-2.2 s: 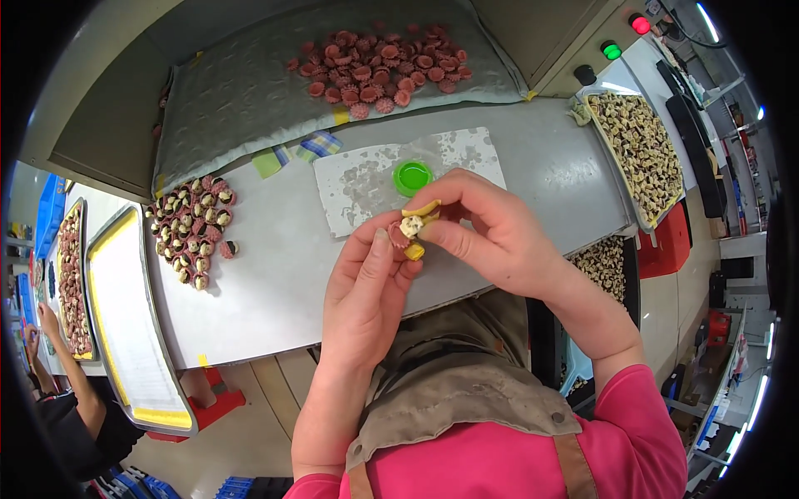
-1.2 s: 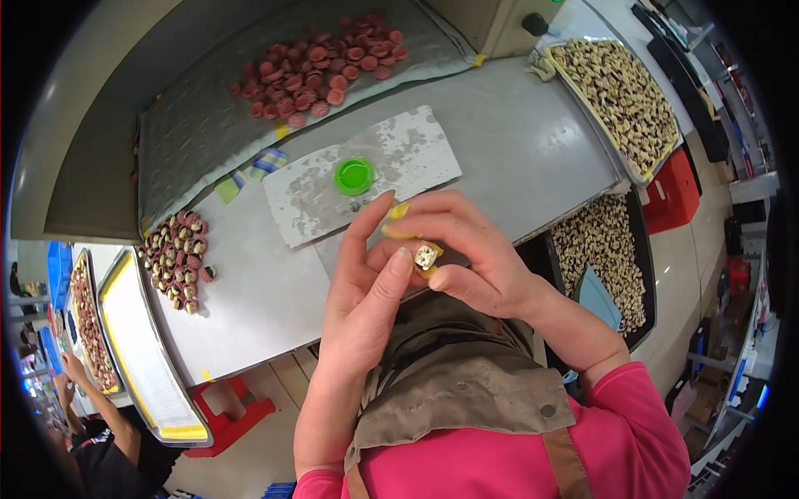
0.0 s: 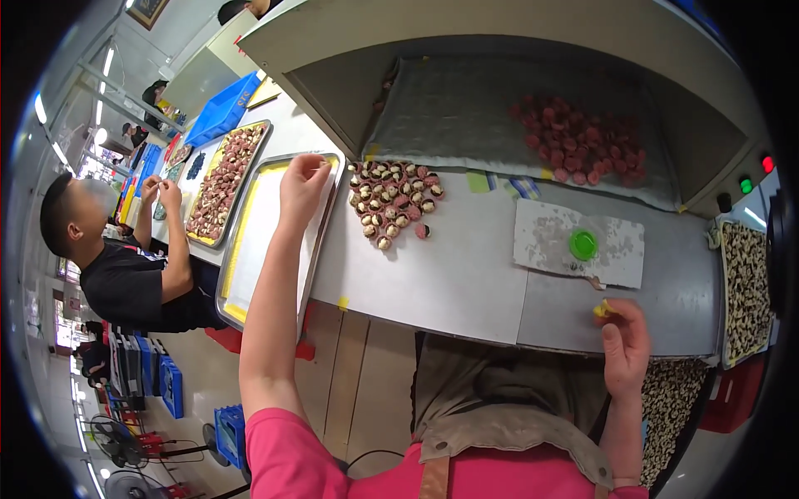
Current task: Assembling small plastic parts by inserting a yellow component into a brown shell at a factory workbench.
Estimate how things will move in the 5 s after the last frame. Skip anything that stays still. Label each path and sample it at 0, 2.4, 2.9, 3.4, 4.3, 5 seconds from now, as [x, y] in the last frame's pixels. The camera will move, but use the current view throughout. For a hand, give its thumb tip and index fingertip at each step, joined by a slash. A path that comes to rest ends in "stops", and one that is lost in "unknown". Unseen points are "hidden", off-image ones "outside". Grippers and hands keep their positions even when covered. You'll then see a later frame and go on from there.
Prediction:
cream and brown plastic figure: hidden hidden [661, 267] [672, 267] [582, 228] [586, 229]
pinkish-brown ridged shell: hidden hidden [566, 275] [583, 262] [561, 258] [559, 254]
left hand: [327, 165]/[322, 161] [536, 370]/[557, 345] [556, 271]/[566, 257] [572, 256]/[583, 242] [550, 255]/[559, 239] [549, 253]/[556, 237]

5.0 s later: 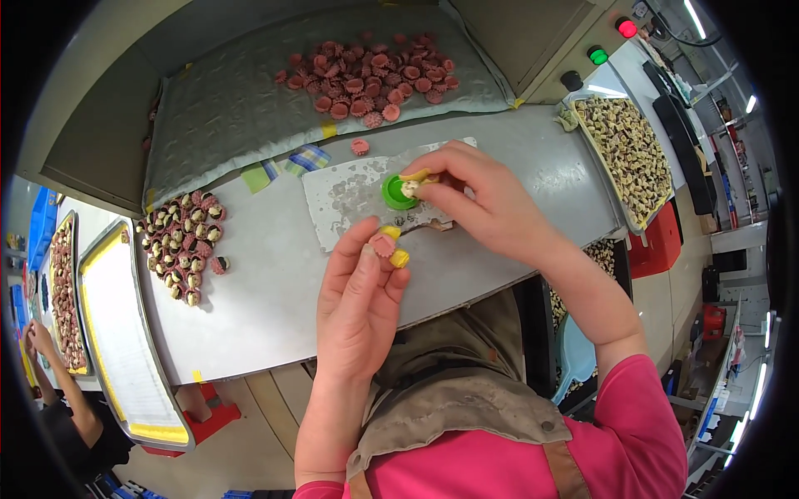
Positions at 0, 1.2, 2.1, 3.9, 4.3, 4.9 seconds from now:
cream and brown plastic figure: [409, 188] [417, 248] [479, 270] [101, 316] hidden hidden
pinkish-brown ridged shell: [382, 246] [408, 250] [473, 267] hidden hidden hidden
left hand: [364, 255]/[368, 221] [402, 266]/[385, 219] [467, 275]/[440, 210] [109, 319]/[101, 311] [195, 234]/[201, 210] [337, 98]/[338, 80]
right hand: [428, 195]/[417, 179] [432, 269]/[427, 233] [477, 294]/[464, 258] unknown

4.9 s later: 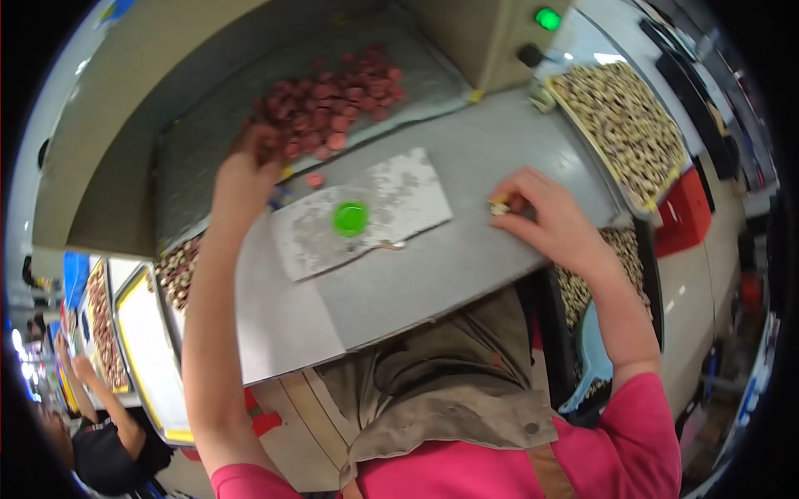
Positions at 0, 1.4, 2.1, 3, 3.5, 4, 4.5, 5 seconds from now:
cream and brown plastic figure: [498, 208] [327, 229] [323, 235] [304, 295] [353, 311] [374, 309] [358, 336] [200, 318]
pinkish-brown ridged shell: hidden [305, 288] [302, 299] [304, 296] [348, 310] [369, 307] hidden hidden
left hand: [276, 156]/[276, 139] [285, 295]/[295, 268] [285, 307]/[295, 278] [297, 310]/[292, 284] [334, 318]/[327, 263] [363, 313]/[350, 255] [338, 341]/[333, 288] [126, 331]/[121, 324]
right hand: [505, 225]/[507, 203] [339, 233]/[335, 218] [334, 236]/[330, 226] [317, 303]/[303, 288] [344, 329]/[339, 279] [369, 331]/[354, 303] [356, 358]/[342, 319] [645, 157]/[646, 143]

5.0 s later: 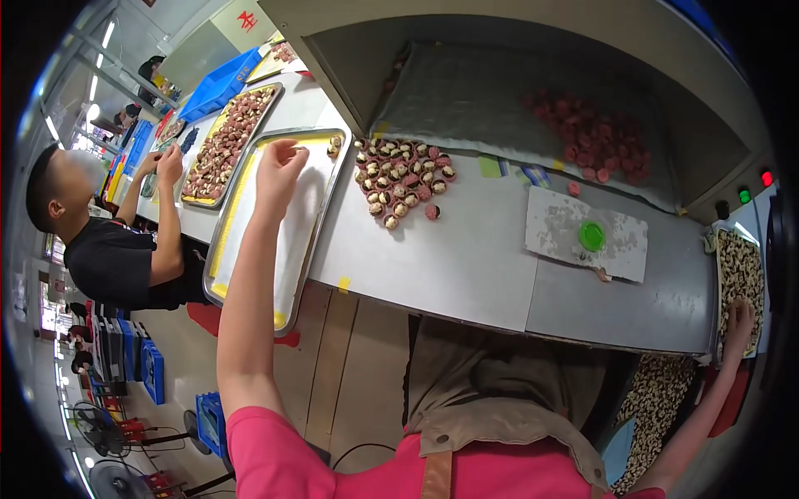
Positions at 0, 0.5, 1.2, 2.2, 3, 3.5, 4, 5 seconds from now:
cream and brown plastic figure: [447, 197] [334, 144] hidden hidden hidden hidden hidden hidden
cream and brown plastic figure: hidden hidden [682, 284] [626, 281] [617, 276] [591, 216] [596, 213] [590, 235]
pinkish-brown ridged shell: hidden hidden hidden [599, 258] [575, 243] stops
left hand: [305, 150]/[297, 142] [329, 145]/[332, 132] [537, 136]/[539, 121] [595, 260]/[597, 244] [565, 237]/[574, 226] [568, 247]/[574, 232] [564, 243]/[571, 229] [564, 238]/[573, 227]
right hand: [736, 308]/[740, 300] [737, 312]/[741, 305] [684, 296]/[687, 280] [624, 293]/[629, 278] [624, 285]/[622, 272] [598, 221]/[598, 213] [601, 222]/[601, 212] [601, 244]/[599, 229]

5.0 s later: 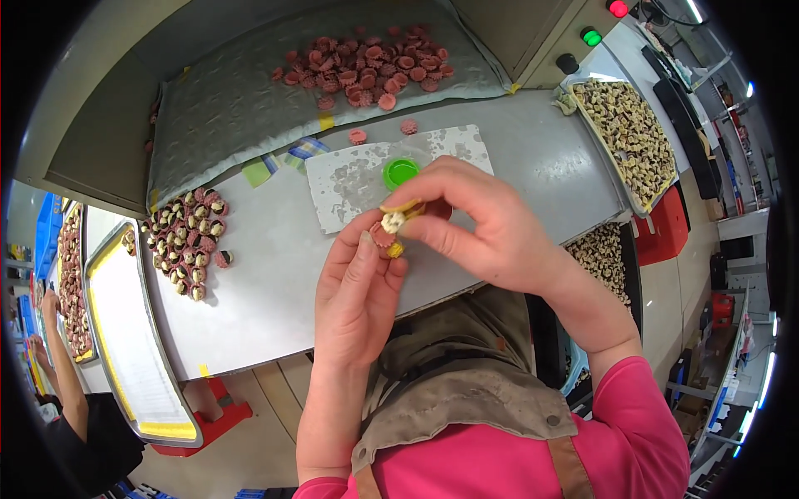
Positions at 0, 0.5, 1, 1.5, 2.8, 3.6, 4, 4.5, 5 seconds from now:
cream and brown plastic figure: [393, 221] [396, 230] [410, 227] [407, 221] [376, 242] [448, 263] [473, 259] [464, 286] hidden
pinkish-brown ridged shell: [383, 235] [389, 233] [398, 233] [375, 237] [371, 244] [441, 261] [468, 258] hidden hidden
left hand: [361, 242]/[373, 211] [381, 250]/[375, 216] [385, 249]/[382, 216] [347, 242]/[373, 214] [351, 247]/[369, 218] [430, 265]/[398, 202] [462, 261]/[439, 201] [448, 291]/[430, 234] [99, 278]/[97, 270]
right hand: [418, 224]/[403, 204] [410, 244]/[404, 220] [426, 240]/[414, 218] [427, 233]/[413, 204] [396, 248]/[378, 227] [448, 284]/[419, 248] [479, 285]/[451, 252] [442, 321]/[433, 267] [456, 329]/[440, 279]

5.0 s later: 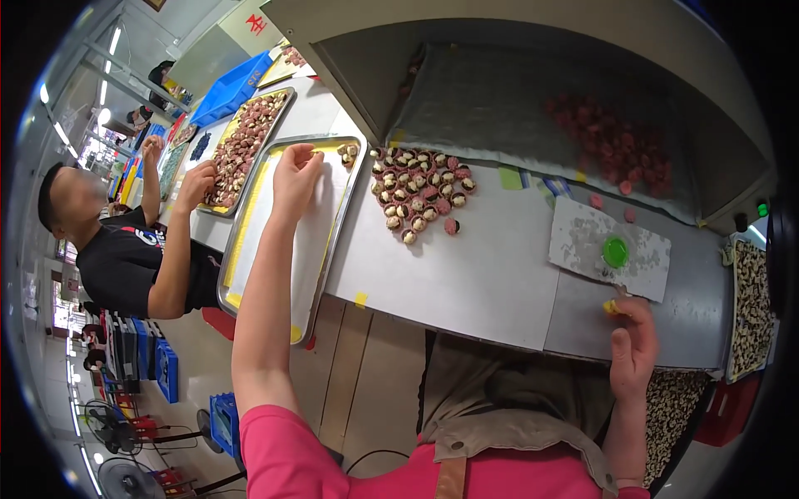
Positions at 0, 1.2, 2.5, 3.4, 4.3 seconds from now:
cream and brown plastic figure: hidden hidden [676, 266] [607, 230] [615, 236]
pinkish-brown ridged shell: hidden hidden [598, 255] [582, 250] [584, 255]
left hand: [321, 154]/[319, 148] [606, 152]/[604, 141] [589, 250]/[598, 237] [575, 246]/[577, 227] [574, 252]/[581, 237]
right hand: [617, 336]/[616, 306] [756, 293]/[756, 287] [679, 276]/[679, 264] [613, 239]/[614, 227] [621, 245]/[618, 234]

